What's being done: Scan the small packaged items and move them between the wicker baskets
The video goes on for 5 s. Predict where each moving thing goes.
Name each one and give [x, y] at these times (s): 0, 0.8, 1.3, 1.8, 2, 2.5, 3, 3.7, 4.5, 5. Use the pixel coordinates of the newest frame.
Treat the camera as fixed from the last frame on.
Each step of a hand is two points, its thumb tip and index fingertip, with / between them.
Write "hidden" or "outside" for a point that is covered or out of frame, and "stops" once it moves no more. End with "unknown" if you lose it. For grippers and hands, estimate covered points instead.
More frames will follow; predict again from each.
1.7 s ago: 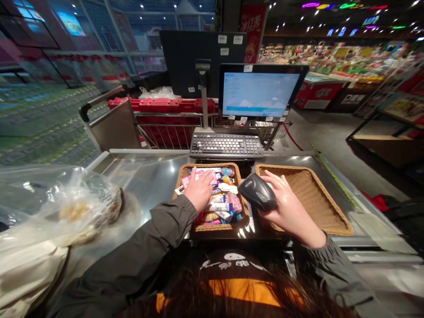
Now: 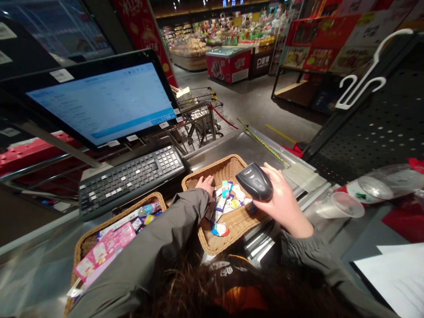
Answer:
black barcode scanner: [255, 182] [253, 183] [257, 188] [228, 204] [191, 224] [139, 262] [130, 273] [131, 274] [199, 226] [244, 204]
green and pink marker tube: [218, 192] [223, 187] [226, 184] [192, 161] [153, 164] [102, 187] [94, 205] [115, 265] hidden hidden
left hand: [216, 198]/[215, 191] [227, 188]/[222, 190] [229, 188]/[222, 182] [174, 174]/[173, 163] [128, 184]/[123, 172] [67, 214]/[57, 202] [62, 232]/[54, 220] [97, 286]/[95, 273] [142, 275]/[144, 256] [210, 210]/[207, 202]
right hand: [249, 197]/[253, 174] [249, 197]/[251, 174] [255, 202]/[256, 180] [226, 219]/[224, 192] [196, 239]/[182, 215] [155, 274]/[123, 257] [141, 290]/[119, 265] [139, 293]/[125, 272] [201, 245]/[199, 224] [240, 218]/[242, 195]

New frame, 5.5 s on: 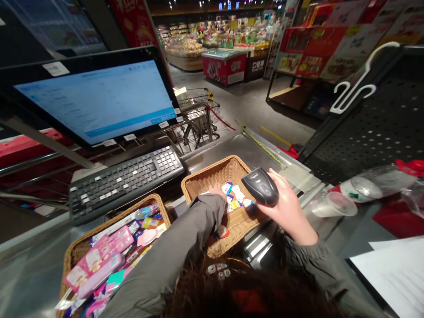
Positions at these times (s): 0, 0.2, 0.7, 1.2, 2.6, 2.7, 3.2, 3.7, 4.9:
black barcode scanner: [261, 187] [262, 183] [266, 184] [243, 191] [111, 263] [109, 267] [111, 274] [111, 282] [244, 176]
long white and purple pen pack: [222, 199] [226, 195] [235, 188] [202, 187] outside outside outside outside outside
right hand: [257, 200]/[260, 177] [258, 196]/[261, 174] [261, 195]/[265, 173] [241, 205]/[242, 181] [127, 282]/[97, 264] [125, 284]/[95, 267] [122, 294]/[104, 275] [119, 305]/[112, 284] [243, 192]/[243, 170]

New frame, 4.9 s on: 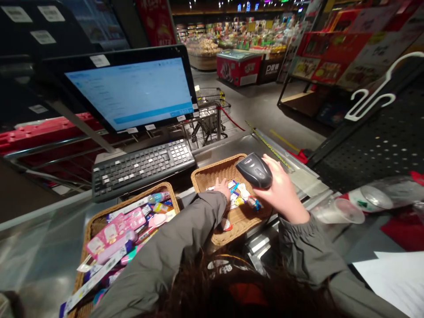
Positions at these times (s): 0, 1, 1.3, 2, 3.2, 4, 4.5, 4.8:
black barcode scanner: [254, 170] [264, 169] [255, 172] [160, 219] [153, 231] [200, 206] [248, 185] [259, 180]
blue pen: [234, 188] [238, 176] [221, 155] [118, 172] [133, 218] [154, 238] stops
left hand: [229, 199]/[231, 191] [233, 181]/[229, 179] [204, 164]/[202, 164] [96, 188]/[99, 188] [113, 229]/[115, 227] [148, 214]/[155, 204] [226, 207]/[225, 199] unknown
right hand: [252, 185]/[254, 165] [260, 183]/[263, 162] [249, 186]/[254, 163] [171, 236]/[151, 216] [162, 250]/[146, 231] [203, 225]/[197, 204] [245, 202]/[246, 182] [255, 195]/[258, 174]

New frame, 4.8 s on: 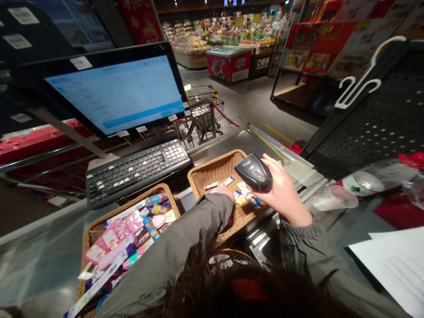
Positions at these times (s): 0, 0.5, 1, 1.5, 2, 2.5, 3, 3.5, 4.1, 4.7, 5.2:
black barcode scanner: [254, 173] [262, 170] [269, 165] [219, 188] [159, 222] [139, 243] [160, 238] [163, 240] [231, 193] [259, 176] [263, 171]
long white and purple pen pack: [233, 197] [238, 192] [227, 149] [180, 158] [107, 181] [85, 195] [117, 218] [129, 230] [118, 233] stops
right hand: [250, 188]/[252, 167] [258, 184]/[260, 163] [259, 178]/[271, 151] [217, 203]/[213, 177] [168, 238]/[149, 216] [150, 260]/[127, 239] [172, 254]/[153, 235] [173, 258]/[158, 239] [230, 210]/[229, 188] [255, 191]/[256, 170] [261, 184]/[262, 166]

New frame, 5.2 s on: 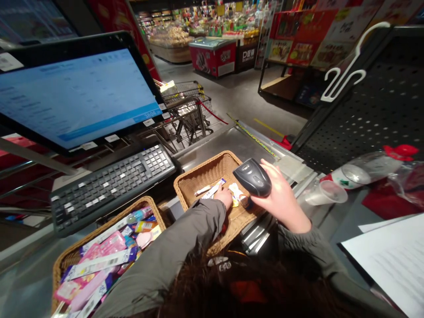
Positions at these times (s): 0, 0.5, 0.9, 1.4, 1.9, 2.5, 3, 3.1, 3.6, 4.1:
black barcode scanner: [252, 178] [248, 183] [208, 202] [120, 268] [90, 305] [122, 292] [140, 274] [142, 273] [199, 225] [245, 193]
white pen pack with yellow top: [235, 202] [221, 179] [149, 164] outside hidden hidden outside outside stops
left hand: [230, 198]/[232, 199] [217, 173]/[219, 175] [113, 177]/[126, 180] outside outside [41, 288]/[52, 285] [102, 272]/[109, 272] [113, 258]/[120, 259] [152, 234]/[155, 223] [223, 208]/[221, 204]
right hand: [251, 193]/[251, 172] [245, 198]/[246, 174] [208, 219]/[201, 190] [137, 283]/[99, 264] outside/[68, 306] [133, 313]/[114, 287] [151, 296]/[136, 274] [153, 294]/[138, 271] [203, 246]/[195, 221] [241, 209]/[243, 185]

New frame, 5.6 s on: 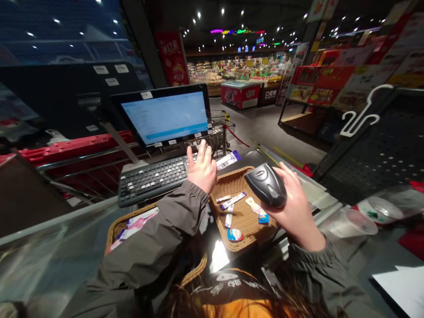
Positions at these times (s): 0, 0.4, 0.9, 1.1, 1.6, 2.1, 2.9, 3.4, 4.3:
black barcode scanner: [266, 185] [212, 203] [183, 221] [181, 226] [184, 230] [183, 236] [254, 200] [289, 193] [289, 188]
long white and purple pen pack: [226, 161] [193, 161] [172, 169] [168, 172] [168, 189] [174, 228] hidden hidden hidden
left hand: [215, 169]/[217, 168] [171, 180]/[173, 175] [141, 196]/[144, 188] [137, 200]/[141, 190] [138, 220]/[138, 215] [158, 258]/[152, 258] [214, 215]/[211, 207] [248, 212]/[253, 204] [240, 213]/[239, 206]
right hand: [260, 199]/[263, 178] [216, 218]/[210, 199] [191, 238]/[179, 216] [188, 242]/[176, 220] [191, 248]/[180, 226] [188, 255]/[179, 236] [251, 214]/[252, 193] [283, 204]/[288, 185] [285, 199]/[289, 182]

